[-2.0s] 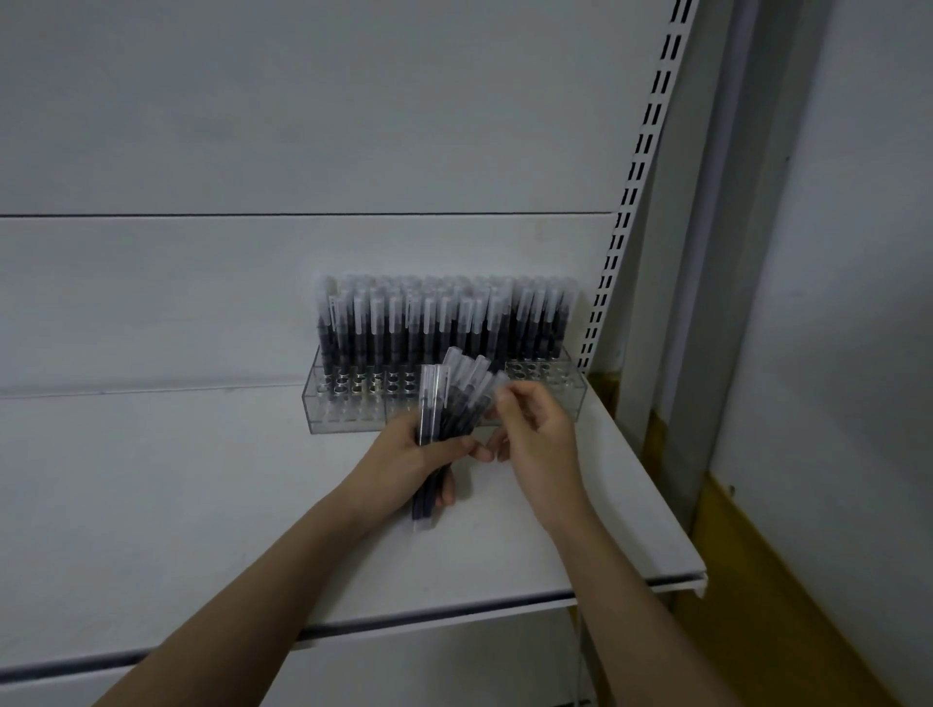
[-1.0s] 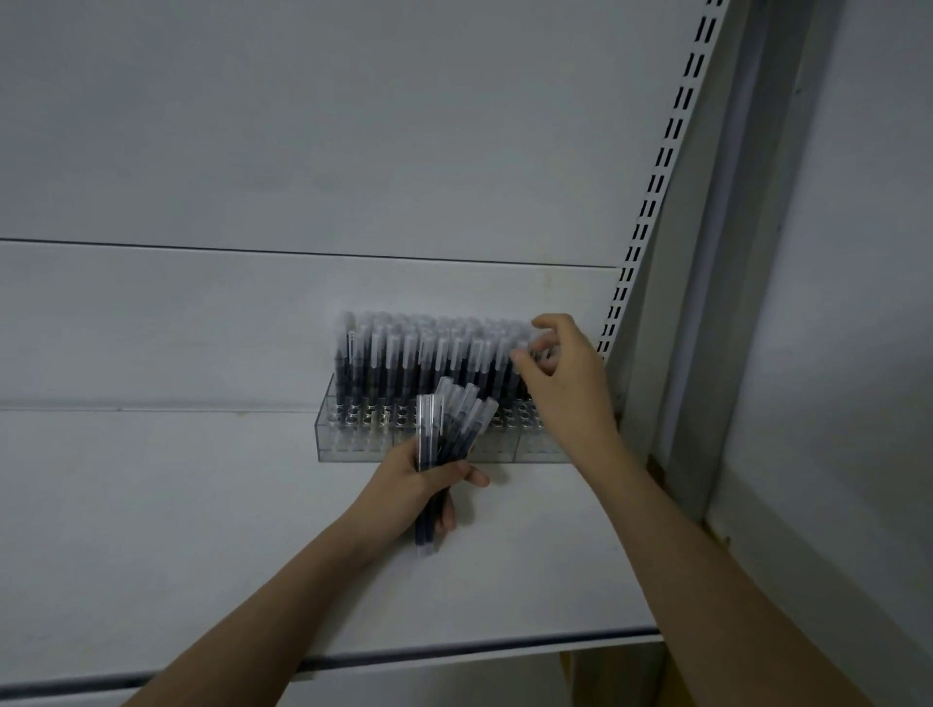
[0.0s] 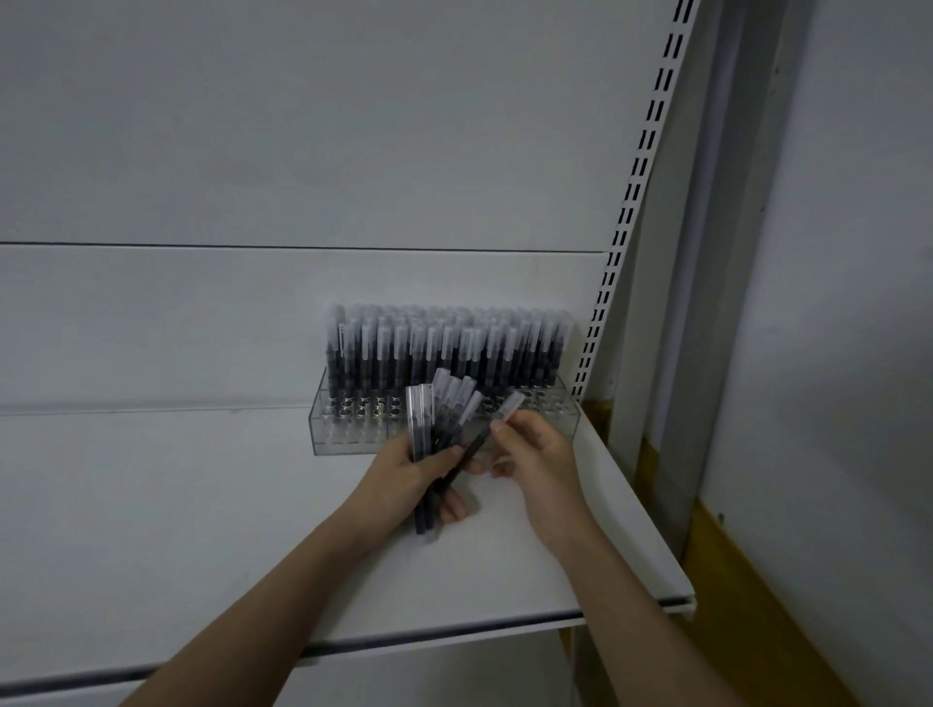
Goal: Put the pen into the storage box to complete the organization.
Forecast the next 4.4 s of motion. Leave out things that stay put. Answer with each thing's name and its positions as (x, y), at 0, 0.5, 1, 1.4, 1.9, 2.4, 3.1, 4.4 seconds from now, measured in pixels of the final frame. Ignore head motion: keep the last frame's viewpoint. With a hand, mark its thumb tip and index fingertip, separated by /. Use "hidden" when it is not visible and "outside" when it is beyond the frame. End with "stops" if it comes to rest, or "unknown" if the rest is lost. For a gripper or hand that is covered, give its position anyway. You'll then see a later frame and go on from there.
bunch of black pens: (430, 442) (428, 437) (428, 438) (428, 438) (433, 439) (439, 450) (427, 434) (439, 424)
black pen with clear cap: (480, 440) (545, 339) (526, 351) (520, 356) hidden hidden hidden hidden
black pen with clear cap: hidden hidden hidden hidden hidden (484, 437) (525, 389) hidden
left hand: (462, 448)/(469, 453) (454, 442)/(454, 468) (451, 445)/(453, 464) (454, 442)/(455, 468) (462, 445)/(470, 467) (469, 454)/(476, 478) (460, 439)/(462, 442) (456, 444)/(469, 429)
right hand: (493, 428)/(489, 427) (562, 311)/(566, 306) (527, 333)/(535, 331) (524, 360)/(531, 362) (506, 384)/(517, 368) (488, 423)/(483, 431) (537, 366)/(537, 359) (524, 373)/(530, 367)

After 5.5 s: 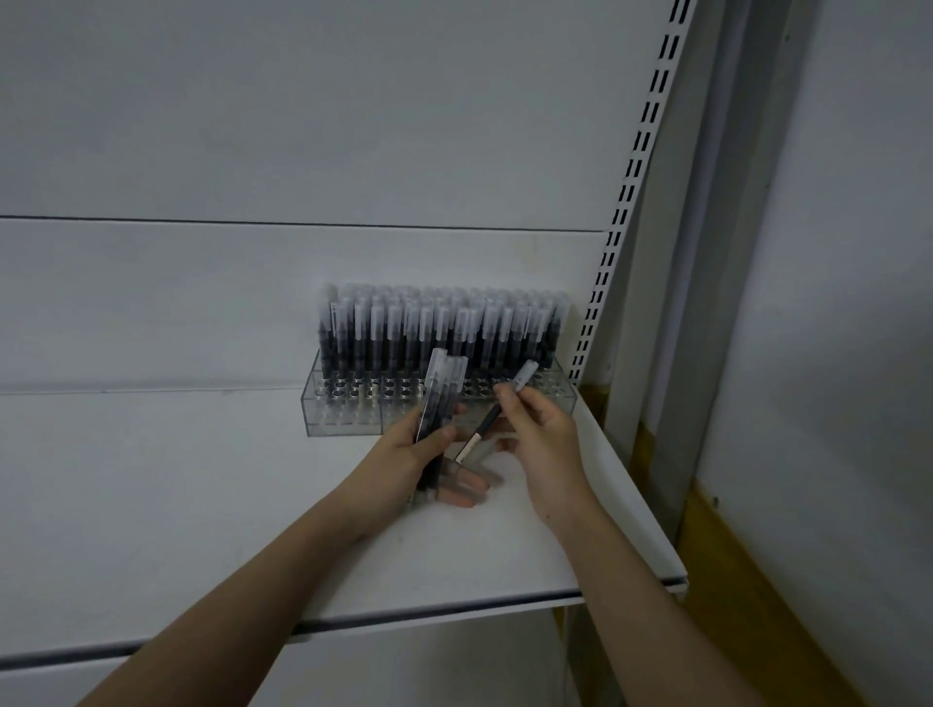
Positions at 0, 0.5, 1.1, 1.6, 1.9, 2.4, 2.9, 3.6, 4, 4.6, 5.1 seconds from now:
black pen with clear cap: (494, 414) (560, 327) (544, 342) hidden hidden hidden hidden hidden hidden hidden hidden
black pen with clear cap: hidden hidden hidden hidden (479, 418) (505, 407) (567, 335) (554, 344) hidden hidden hidden
black pen with clear cap: hidden hidden hidden hidden hidden hidden hidden hidden (468, 414) (489, 421) (482, 427)
left hand: (457, 427)/(469, 411) (454, 425)/(466, 413) (456, 429)/(468, 417) (463, 432)/(483, 422) (470, 443)/(485, 434) (463, 434)/(477, 428) (461, 434)/(474, 428) (461, 433)/(475, 427) (469, 440)/(478, 444) (457, 436)/(468, 440) (441, 431)/(453, 429)
right hand: (503, 387)/(491, 389) (565, 301)/(568, 296) (538, 349)/(548, 354) (489, 400)/(478, 406) (474, 413)/(471, 413) (523, 382)/(513, 388) (573, 299)/(574, 303) (544, 371)/(553, 359) (475, 413)/(469, 405) (490, 410)/(502, 420) (490, 415)/(503, 413)

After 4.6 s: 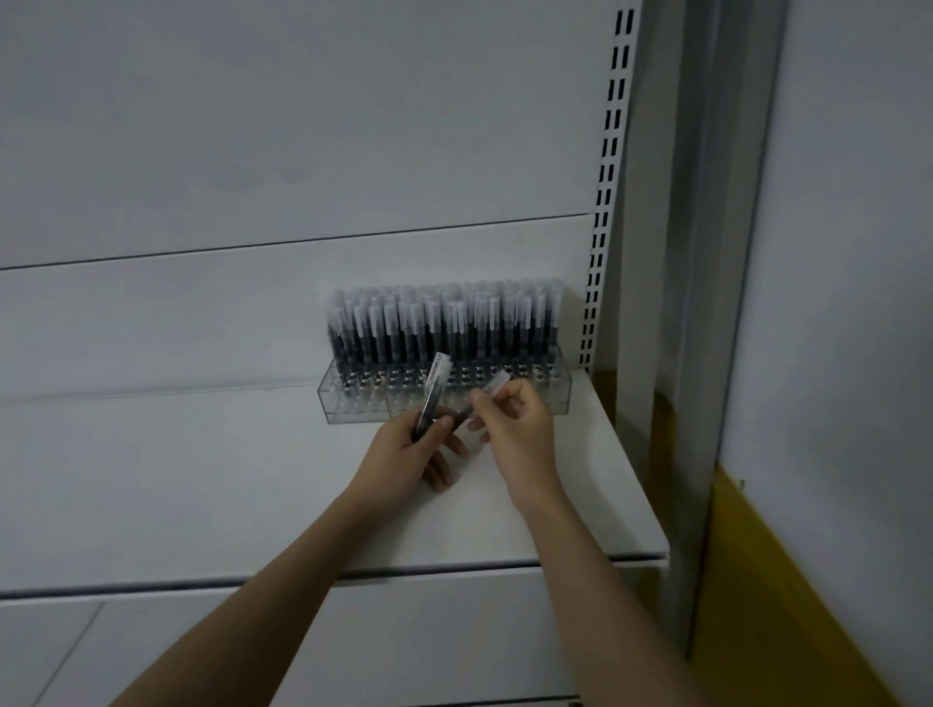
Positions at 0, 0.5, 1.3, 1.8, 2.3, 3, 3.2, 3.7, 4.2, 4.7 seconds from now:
bunch of black pens: (432, 396) (420, 394) (220, 382) (240, 413) (245, 400) (252, 405) (256, 416) hidden hidden hidden
black pen with clear cap: (475, 404) (468, 410) (314, 352) hidden hidden hidden hidden hidden hidden hidden
black pen with clear cap: hidden hidden hidden (255, 400) (323, 332) (325, 344) hidden hidden hidden hidden
black pen with clear cap: hidden hidden hidden hidden hidden hidden hidden (315, 348) (348, 344) hidden
left hand: (447, 419)/(458, 422) (427, 413)/(439, 411) (224, 392)/(247, 384) (245, 414)/(275, 400) (255, 411)/(276, 404) (249, 417)/(265, 420) (251, 420)/(279, 420) (268, 428)/(294, 404) (305, 450)/(312, 418) (189, 418)/(196, 404)
right hand: (475, 394)/(488, 403) (475, 399)/(487, 396) (319, 332)/(319, 332) (263, 377)/(272, 372) (325, 285)/(341, 263) (323, 323)/(328, 328) (314, 325)/(325, 314) (316, 313)/(321, 280) (345, 334)/(347, 320) (199, 325)/(199, 314)

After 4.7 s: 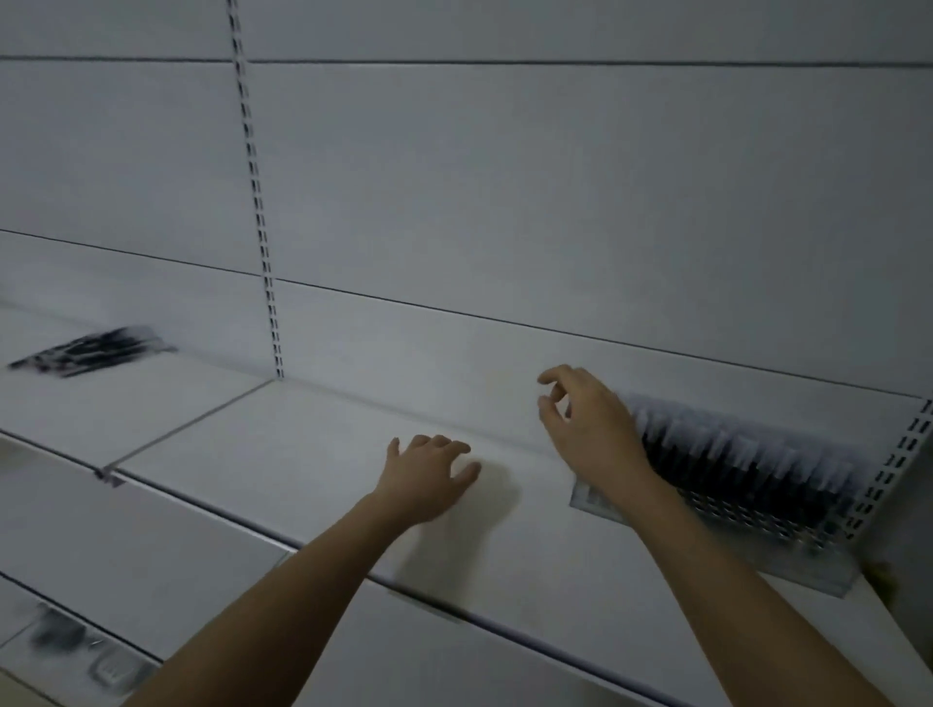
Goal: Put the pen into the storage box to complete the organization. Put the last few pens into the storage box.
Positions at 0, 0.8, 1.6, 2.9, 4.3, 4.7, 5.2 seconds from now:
bunch of black pens: (99, 350) (99, 350) (113, 343) (144, 340) (481, 486) (552, 509) (554, 510)
black pen with clear cap: hidden hidden hidden hidden (607, 433) (661, 435) (653, 443)
left hand: (478, 460)/(468, 446) (43, 403)/(33, 382) (123, 354)/(99, 349) (167, 353)/(175, 333) (515, 487)/(510, 479) (584, 497)/(576, 496) (585, 505)/(577, 503)
right hand: (542, 394)/(539, 384) (77, 394)/(100, 385) (136, 371)/(142, 368) (104, 315)/(155, 288) (618, 405)/(652, 377) (666, 406)/(684, 379) (658, 411)/(670, 386)

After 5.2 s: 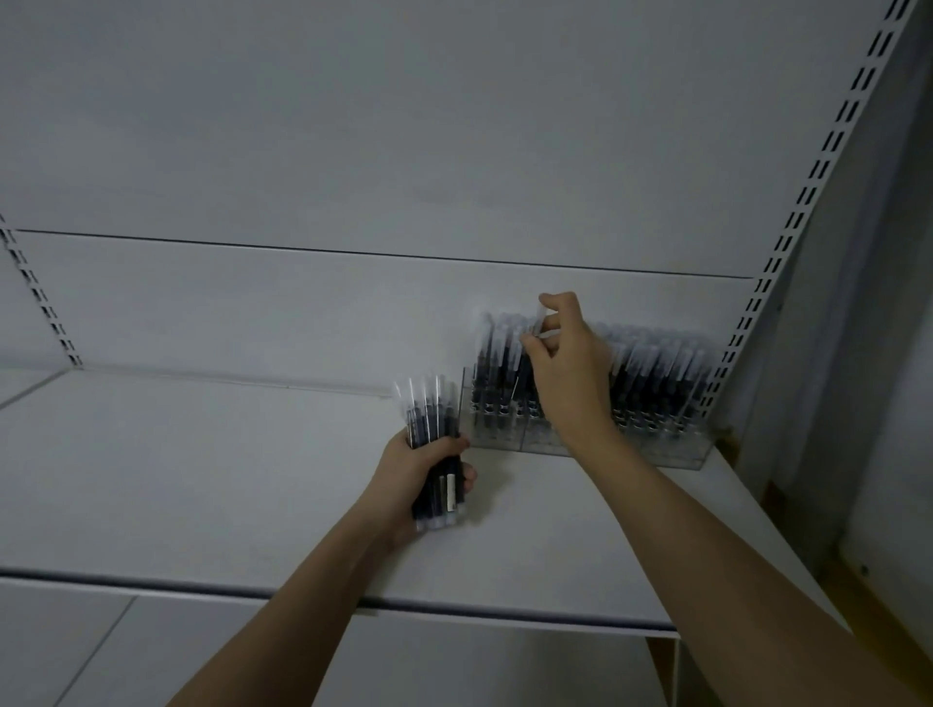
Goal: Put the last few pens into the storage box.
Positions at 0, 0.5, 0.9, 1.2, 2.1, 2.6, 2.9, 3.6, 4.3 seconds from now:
bunch of black pens: (434, 456) (441, 460) (442, 460) (442, 459) (451, 467) (448, 465) (448, 466) (451, 466) (489, 473)
black pen with clear cap: hidden hidden hidden hidden (501, 442) (563, 360) (552, 356) hidden hidden
left hand: (466, 444)/(459, 443) (471, 453)/(468, 447) (473, 456)/(472, 453) (468, 458)/(474, 455) (487, 473)/(489, 459) (484, 470)/(475, 455) (483, 470)/(473, 455) (486, 475)/(479, 455) (527, 487)/(533, 478)
right hand: (529, 330)/(539, 301) (532, 358)/(545, 339) (524, 360)/(521, 337) (529, 365)/(524, 351) (499, 407)/(519, 379) (570, 325)/(579, 295) (558, 327)/(567, 301) (531, 432)/(531, 418) (552, 434)/(546, 437)

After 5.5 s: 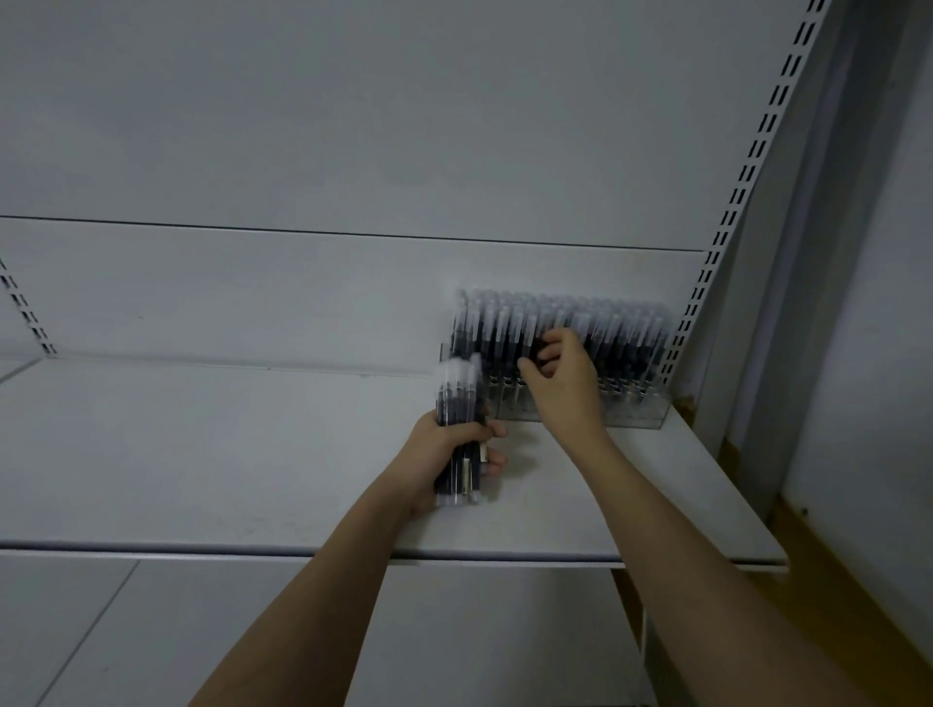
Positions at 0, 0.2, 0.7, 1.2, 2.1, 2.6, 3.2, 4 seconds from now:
bunch of black pens: (461, 430) (469, 437) (470, 439) (462, 436) (462, 434) (469, 437) (471, 439) (490, 426)
black pen with clear cap: hidden (496, 417) (526, 420) (554, 383) (549, 352) hidden hidden hidden
black pen with clear cap: hidden hidden hidden hidden hidden hidden (510, 428) (537, 397)
left hand: (492, 438)/(494, 421) (501, 446)/(508, 438) (506, 447)/(507, 436) (500, 433)/(503, 423) (497, 430)/(493, 415) (504, 435)/(509, 426) (507, 436)/(503, 423) (522, 428)/(520, 408)
right hand: (523, 356)/(540, 343) (505, 398)/(498, 406) (516, 398)/(518, 411) (556, 371)/(554, 374) (529, 358)/(546, 362) (503, 402)/(493, 414) (511, 409)/(515, 404) (539, 385)/(539, 379)

